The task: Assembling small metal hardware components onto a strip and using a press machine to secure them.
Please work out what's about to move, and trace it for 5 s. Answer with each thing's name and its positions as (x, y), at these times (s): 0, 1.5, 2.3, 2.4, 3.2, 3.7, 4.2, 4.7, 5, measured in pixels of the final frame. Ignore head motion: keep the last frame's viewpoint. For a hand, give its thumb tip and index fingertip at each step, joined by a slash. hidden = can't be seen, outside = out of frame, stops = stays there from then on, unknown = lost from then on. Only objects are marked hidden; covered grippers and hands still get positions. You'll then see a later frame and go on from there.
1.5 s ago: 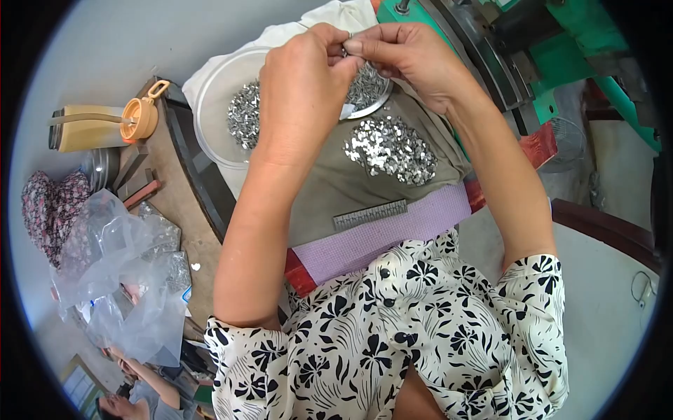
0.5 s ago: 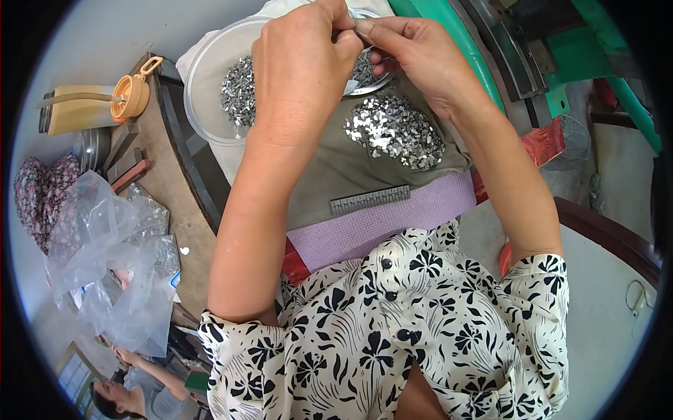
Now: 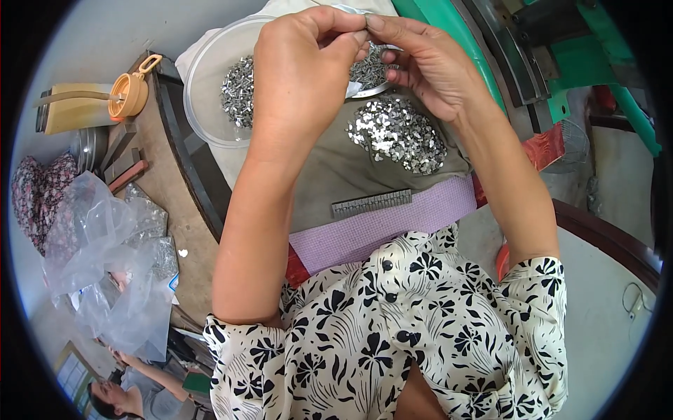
bunch of small metal pins: (367, 28) (340, 190) (328, 206) (326, 206) (325, 210) (328, 208) (346, 205) (347, 203) (358, 200)
left hand: (350, 33)/(353, 28) (342, 228)/(326, 196) (333, 229)/(324, 210) (332, 227)/(324, 209) (332, 227)/(325, 214) (330, 228)/(322, 214) (329, 230)/(320, 223) (329, 238)/(330, 225) (332, 237)/(331, 227)
right hand: (368, 20)/(357, 31) (353, 190)/(353, 182) (337, 211)/(338, 201) (336, 210)/(337, 200) (335, 210)/(340, 200) (340, 212)/(344, 201) (353, 209)/(360, 197) (354, 207)/(362, 195) (364, 206)/(371, 193)

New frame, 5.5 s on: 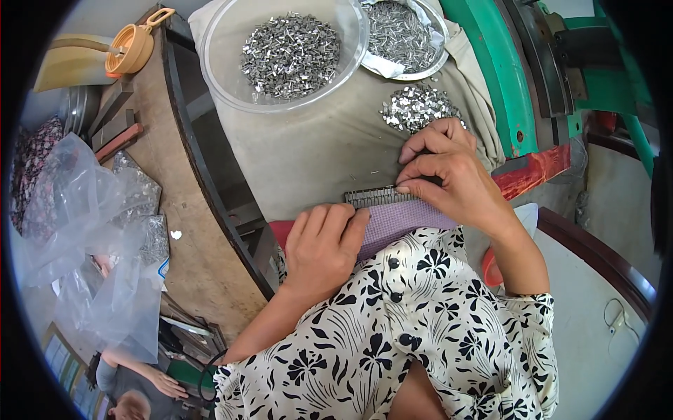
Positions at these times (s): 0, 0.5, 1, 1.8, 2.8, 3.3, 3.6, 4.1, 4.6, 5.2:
left hand: (356, 231)/(359, 211) (359, 231)/(359, 218) (332, 174)/(329, 167) (337, 169)/(332, 163) (348, 158)/(342, 135) (310, 195)/(309, 181) (313, 196)/(310, 181) (314, 201)/(312, 192) (329, 225)/(323, 199) (339, 229)/(327, 200)
right hand: (405, 194)/(407, 182) (407, 185)/(403, 173) (391, 171)/(390, 163) (413, 188)/(417, 182) (430, 172)/(429, 166) (419, 185)/(422, 176) (419, 188)/(420, 178) (382, 181)/(377, 169) (436, 162)/(438, 154) (430, 187)/(430, 181)

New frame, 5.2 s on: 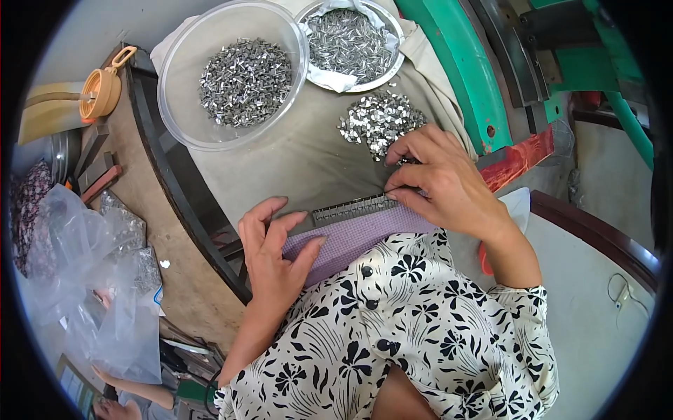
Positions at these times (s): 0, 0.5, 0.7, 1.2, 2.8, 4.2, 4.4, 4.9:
slotted metal jig strip: (355, 209) (353, 209) (353, 208) (328, 217) (361, 208) (357, 208) (357, 207) (365, 208)
left hand: (316, 244)/(300, 217) (319, 241)/(300, 215) (320, 240)/(301, 214) (323, 240)/(304, 216) (321, 232)/(310, 224) (325, 229)/(313, 216) (326, 229)/(313, 217) (330, 231)/(320, 220)
right hand: (400, 195)/(399, 189) (392, 216)/(392, 206) (393, 212)/(392, 203) (339, 210)/(339, 195) (486, 180)/(490, 161) (391, 218)/(385, 209) (390, 218)/(383, 209) (371, 171)/(371, 164)

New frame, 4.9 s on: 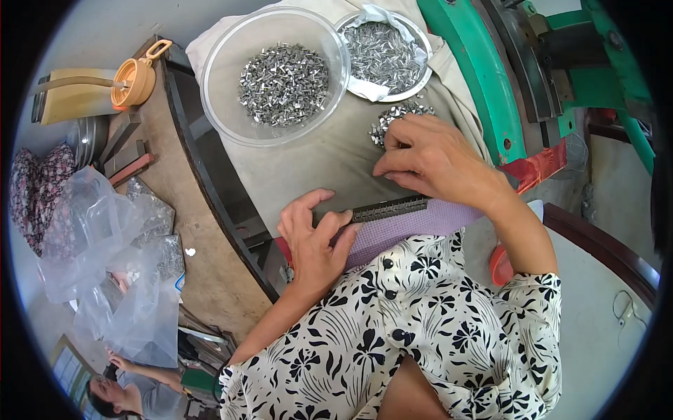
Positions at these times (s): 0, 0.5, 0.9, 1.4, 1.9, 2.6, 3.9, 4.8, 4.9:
flat dark metal bar: (510, 180) (510, 180) (510, 180) (510, 180) (510, 180) (503, 183) (437, 188) (428, 170) (430, 171)
right hand: (397, 175)/(397, 169) (420, 189)/(425, 179) (416, 217)/(421, 207) (410, 221)/(409, 210) (465, 198)/(469, 187) (491, 194)/(497, 177) (448, 200)/(452, 180) (423, 205)/(434, 174) (430, 200)/(441, 172)

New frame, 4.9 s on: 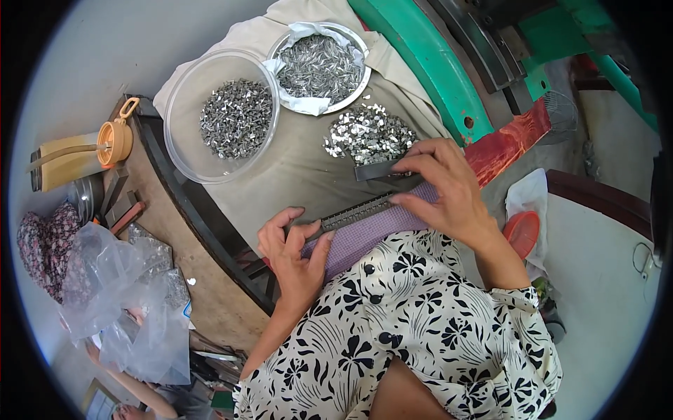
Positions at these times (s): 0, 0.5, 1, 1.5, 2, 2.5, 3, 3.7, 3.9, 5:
slotted metal jig strip: (357, 212) (359, 211) (351, 224) (357, 220) (381, 213) (522, 100) (528, 127) (515, 107) (516, 105) (497, 83)
flat dark metal bar: (381, 170) (383, 168) (344, 219) (350, 213) (385, 205) (533, 97) (538, 125) (524, 103) (525, 100) (505, 81)
left hand: (326, 238)/(313, 229) (313, 236)/(303, 232) (319, 232)/(310, 234) (328, 239)/(317, 238) (343, 227)/(350, 204) (492, 63)/(505, 59) (498, 120)/(513, 100) (488, 113)/(511, 82) (491, 111)/(512, 81) (470, 100)/(494, 57)
right hand: (400, 196)/(402, 166) (414, 177)/(408, 158) (379, 222)/(365, 207) (389, 216)/(385, 194) (419, 213)/(422, 194) (534, 127)/(544, 117) (533, 142)/(543, 133) (518, 118)/(528, 106) (518, 116)/(530, 104) (522, 67)/(517, 57)

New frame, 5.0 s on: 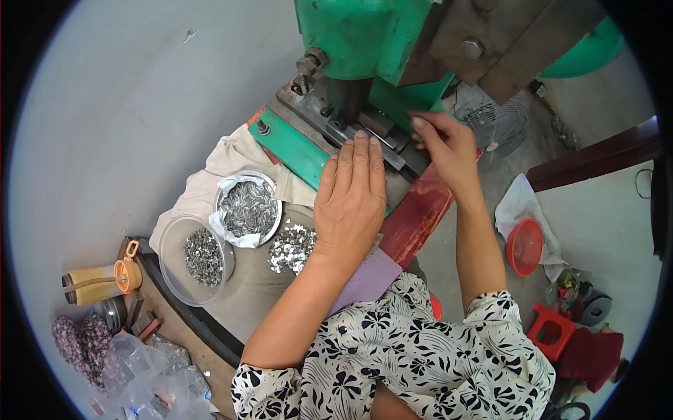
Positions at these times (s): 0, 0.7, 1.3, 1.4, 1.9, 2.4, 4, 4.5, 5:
slotted metal jig strip: (387, 160) (386, 156) (383, 155) (369, 149) (364, 148) (365, 147) (357, 142) (364, 121) (351, 129)
flat dark metal bar: (391, 155) (390, 152) (387, 150) (374, 144) (370, 143) (371, 142) (362, 135) (369, 115) (356, 123)
left hand: (372, 185)/(371, 141) (372, 183)/(371, 141) (388, 191)/(369, 140) (399, 189)/(346, 130) (392, 167)/(312, 110) (390, 166)/(310, 109) (374, 162)/(322, 117) (380, 143)/(332, 96) (366, 145)/(318, 103)
right hand: (409, 126)/(404, 118) (379, 116)/(374, 120) (380, 117)/(373, 118) (378, 116)/(373, 119) (375, 112)/(372, 119) (374, 112)/(370, 117) unknown

